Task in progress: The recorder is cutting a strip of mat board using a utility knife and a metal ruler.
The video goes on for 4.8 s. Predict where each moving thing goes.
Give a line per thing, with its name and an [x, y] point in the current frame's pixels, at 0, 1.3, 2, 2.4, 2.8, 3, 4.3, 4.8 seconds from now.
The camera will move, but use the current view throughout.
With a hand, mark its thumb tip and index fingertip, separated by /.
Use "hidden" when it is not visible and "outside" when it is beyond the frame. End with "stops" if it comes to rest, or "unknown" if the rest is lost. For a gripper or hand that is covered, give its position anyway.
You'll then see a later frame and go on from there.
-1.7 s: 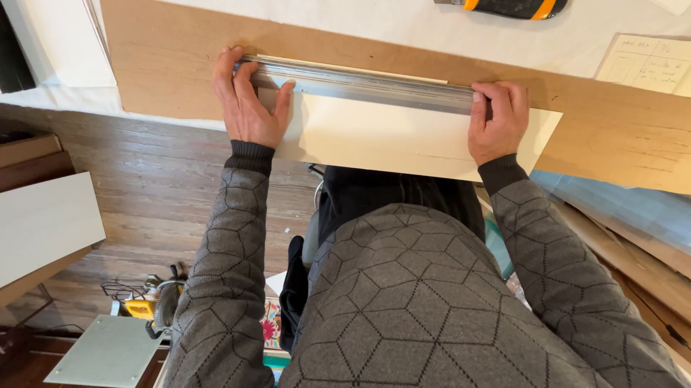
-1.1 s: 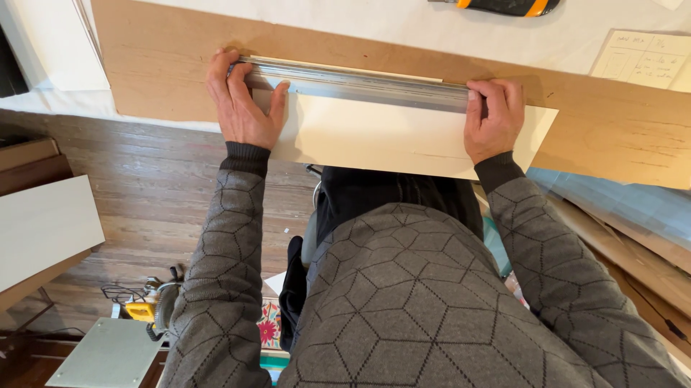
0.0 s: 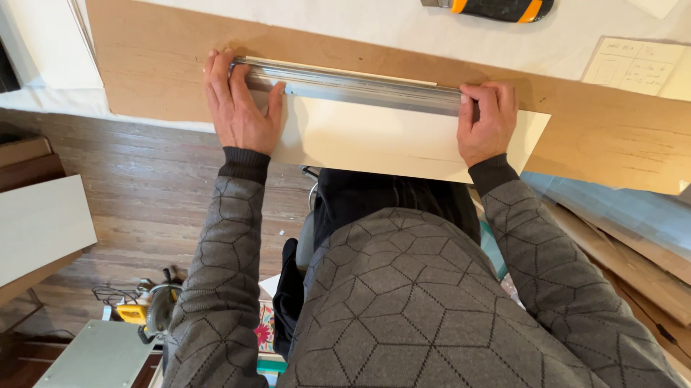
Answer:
metal ruler: [350, 87] [332, 87] [333, 84] [328, 86] [323, 87] [326, 87] hidden [340, 83]
black and orange utility knife: [491, 8] [491, 8] [438, 10] [303, 62] [263, 72] [267, 71] [428, 85] [475, 90]
left hand: [279, 84]/[246, 67] [361, 83]/[274, 67] [365, 84]/[275, 68] [364, 89]/[273, 73] [366, 92]/[280, 68] [367, 93]/[282, 69] unknown
right hand: [465, 97]/[466, 90] [429, 96]/[434, 86] [454, 28]/[442, 5] [313, 69]/[287, 50] [276, 75]/[254, 63] [281, 74]/[262, 62] [445, 100]/[416, 82] [485, 106]/[457, 87]

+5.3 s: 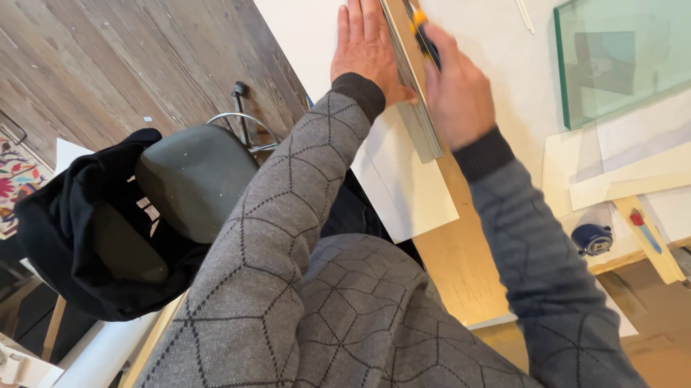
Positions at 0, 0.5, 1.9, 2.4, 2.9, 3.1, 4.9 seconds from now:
black and orange utility knife: [428, 45] outside [459, 168] [451, 108] hidden hidden [468, 131]
left hand: [413, 93]/outside [407, 96]/outside [417, 95]/[382, 6] [414, 95]/[374, 3] [411, 100]/[370, 6] [410, 100]/[368, 7] unknown
right hand: [428, 64]/[432, 29] outside [467, 193]/[468, 164] [452, 126]/[457, 94] [388, 7]/[396, 2] [385, 5]/[392, 3] [467, 151]/[478, 120]

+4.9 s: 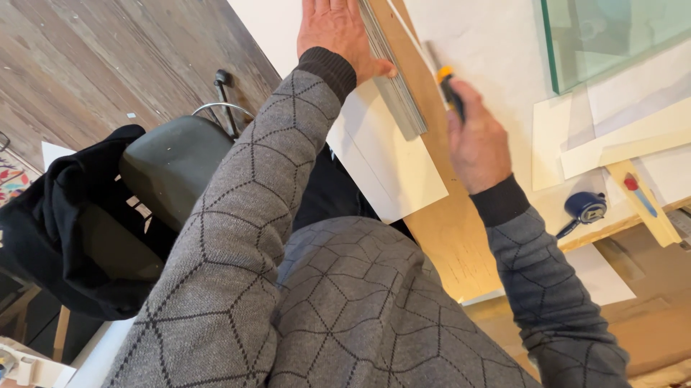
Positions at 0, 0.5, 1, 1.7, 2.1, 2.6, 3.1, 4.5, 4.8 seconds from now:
metal ruler: hidden [380, 43] [369, 25] [377, 19] [392, 42] [433, 96] stops
black and orange utility knife: [453, 98] [507, 82] [519, 97] [519, 97] [519, 97] hidden hidden hidden hidden
right hand: [449, 118]/[456, 83] [449, 83]/[460, 65] [470, 41]/[477, 45] [465, 48]/[474, 49] [431, 150]/[452, 144] [470, 166]/[477, 163] [476, 172]/[481, 168] stops

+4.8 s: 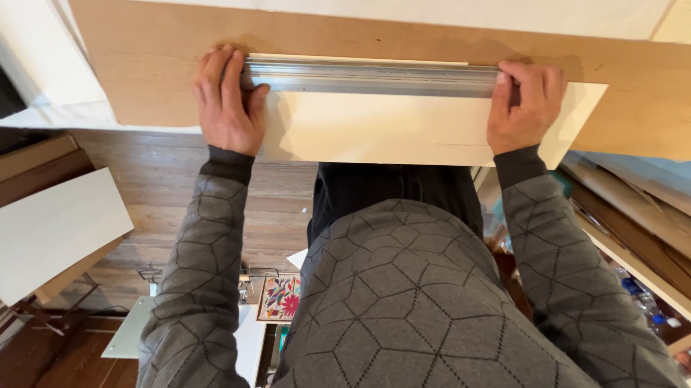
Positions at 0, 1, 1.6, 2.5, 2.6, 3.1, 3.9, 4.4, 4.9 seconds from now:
metal ruler: [370, 78] [370, 77] [369, 78] [368, 78] [368, 79] [367, 79] [366, 77] [338, 79] [318, 89]
left hand: [267, 83]/[237, 53] [265, 83]/[235, 52] [266, 82]/[238, 51] [264, 82]/[256, 77] [264, 84]/[256, 77] [263, 85]/[258, 77] [268, 85]/[263, 71] [299, 96]/[260, 75] [337, 87]/[246, 81]
right hand: [506, 78]/[504, 69] [506, 79]/[503, 72] [507, 80]/[506, 70] [507, 76]/[506, 69] [506, 76]/[506, 69] [505, 79]/[503, 69] [499, 76]/[499, 69] [469, 79]/[470, 70] [420, 112]/[425, 87]

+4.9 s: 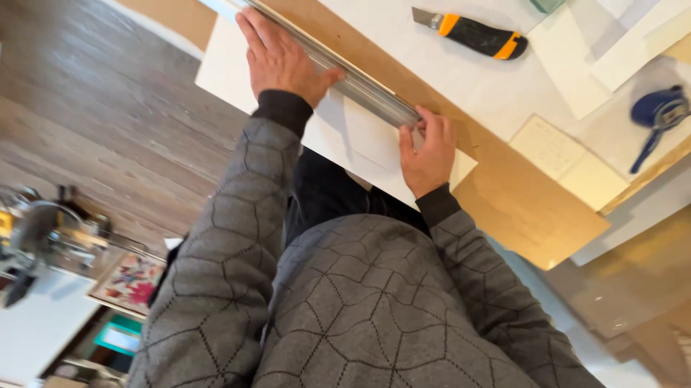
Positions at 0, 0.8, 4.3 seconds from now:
black and orange utility knife: [473, 34] [436, 39] [438, 113]
left hand: [342, 73]/[262, 19] [348, 81]/[278, 24] [348, 74]/[292, 43]
right hand: [405, 127]/[418, 109] [454, 64]/[445, 27] [446, 130]/[430, 102]

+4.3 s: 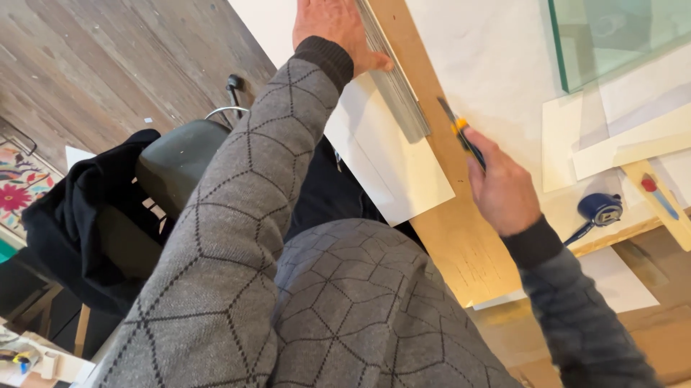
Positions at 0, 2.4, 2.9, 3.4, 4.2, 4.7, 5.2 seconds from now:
metal ruler: [380, 52] [380, 48] [379, 48] [374, 39] [367, 24] [375, 24] [386, 32]
black and orange utility knife: [472, 147] [445, 139] [498, 119] [517, 121] stops
thin white mat board strip: hidden [391, 50] [391, 50] [396, 49] [403, 25] [453, 62] hidden
left hand: [388, 61]/outside [386, 61]/[336, 19] [385, 58]/[338, 5] unknown
right hand: [469, 164]/[469, 133] [451, 163]/[446, 132] [482, 144]/[505, 104] [424, 99]/[437, 90] [433, 91]/[446, 92] [450, 50]/[460, 57] outside

